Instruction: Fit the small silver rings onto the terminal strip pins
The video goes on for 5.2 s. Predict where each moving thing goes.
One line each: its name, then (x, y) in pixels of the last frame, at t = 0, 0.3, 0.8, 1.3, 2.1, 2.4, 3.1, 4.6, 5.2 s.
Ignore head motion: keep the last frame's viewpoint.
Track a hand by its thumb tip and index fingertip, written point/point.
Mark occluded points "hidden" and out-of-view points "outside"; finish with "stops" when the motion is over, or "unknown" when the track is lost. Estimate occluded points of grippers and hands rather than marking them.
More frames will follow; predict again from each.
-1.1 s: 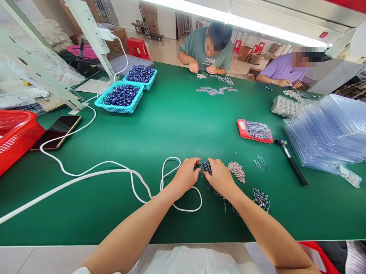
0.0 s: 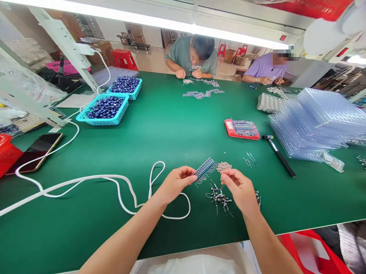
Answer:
terminal strip with pins: (204, 169) (217, 178) (222, 189) (216, 201) (206, 191) (206, 189) (204, 185) (204, 186) (205, 188)
bunch of loose wired components: (219, 198) (219, 198) (219, 198) (219, 198) (219, 198) (219, 198) (215, 197) (255, 185) (255, 185)
left hand: (197, 176)/(198, 177) (202, 187)/(210, 183) (220, 198)/(217, 171) (221, 190)/(221, 190) (208, 178)/(207, 181) (208, 177)/(207, 179) (202, 173)/(201, 174) (206, 174)/(204, 176) (207, 177)/(206, 176)
right hand: (223, 175)/(221, 175) (224, 182)/(221, 183) (227, 190)/(227, 196) (221, 195)/(224, 202) (237, 177)/(233, 176) (239, 180)/(236, 179) (209, 204)/(208, 183) (234, 185)/(232, 183) (229, 187)/(226, 187)

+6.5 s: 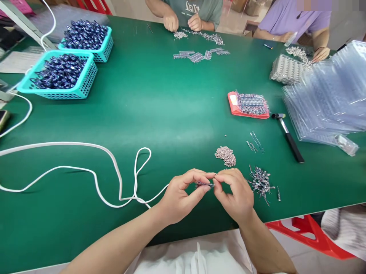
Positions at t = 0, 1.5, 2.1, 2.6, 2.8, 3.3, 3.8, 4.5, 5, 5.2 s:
terminal strip with pins: (206, 185) (208, 187) (211, 190) (209, 194) (209, 194) (206, 191) stops
left hand: (208, 187)/(209, 187) (209, 190)/(211, 189) (208, 189)/(209, 188) (207, 188)/(206, 185) (207, 187)/(206, 184) (206, 184)/(205, 183) (206, 183)/(203, 180) (206, 182)/(205, 181) (207, 184)/(206, 183) (206, 186)/(207, 184)

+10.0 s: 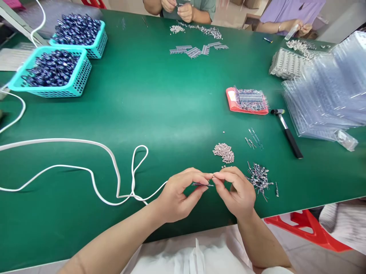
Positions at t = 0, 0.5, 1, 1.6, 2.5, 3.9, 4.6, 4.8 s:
left hand: (203, 188)/(210, 187) (203, 190)/(212, 189) (204, 189)/(212, 189) (205, 189)/(213, 190) (205, 185)/(207, 185) (207, 181)/(206, 174) (206, 181)/(208, 178) (206, 182)/(208, 179)

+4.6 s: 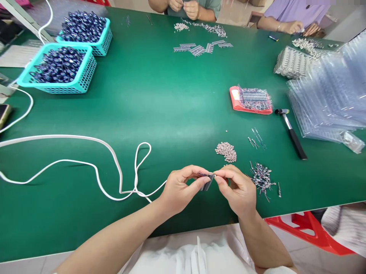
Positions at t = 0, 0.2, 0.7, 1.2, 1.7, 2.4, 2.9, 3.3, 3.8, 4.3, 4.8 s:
terminal strip with pins: (207, 183) (207, 183) (206, 184) (203, 195) (202, 196) (203, 197) (204, 194) (203, 186) (203, 184) stops
small silver ring: (214, 175) (215, 175) (213, 177) (212, 184) (212, 185) (212, 187) (213, 183) hidden hidden hidden hidden
left hand: (208, 179)/(210, 176) (209, 180)/(210, 177) (208, 180)/(209, 179) (209, 182)/(208, 186) (209, 183)/(208, 189) (208, 186)/(209, 192) (211, 184)/(210, 188) (209, 176)/(208, 177) (210, 175)/(207, 175) stops
right hand: (218, 178)/(214, 176) (218, 179)/(214, 177) (217, 180)/(213, 179) (215, 186)/(212, 185) (213, 186)/(212, 186) (212, 189)/(212, 187) (216, 186)/(213, 186) (238, 171)/(233, 168) (230, 169)/(225, 167) stops

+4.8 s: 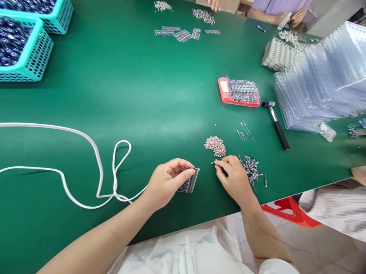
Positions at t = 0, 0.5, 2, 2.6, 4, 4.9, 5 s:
terminal strip with pins: (190, 181) (190, 179) (190, 179) (190, 182) (202, 195) (199, 194) (199, 193)
small silver ring: (212, 163) (212, 163) (213, 163) hidden (210, 176) stops
left hand: (196, 170)/(194, 170) (196, 169)/(193, 169) (195, 168)/(193, 168) (195, 170)/(194, 171) (200, 194)/(201, 194) (200, 188)/(199, 187) (200, 187)/(199, 186)
right hand: (219, 166)/(213, 163) (222, 164)/(216, 161) (215, 167)/(213, 164) (214, 164)/(213, 167) (213, 177)/(212, 176) (212, 176)/(209, 174) (211, 176)/(209, 174)

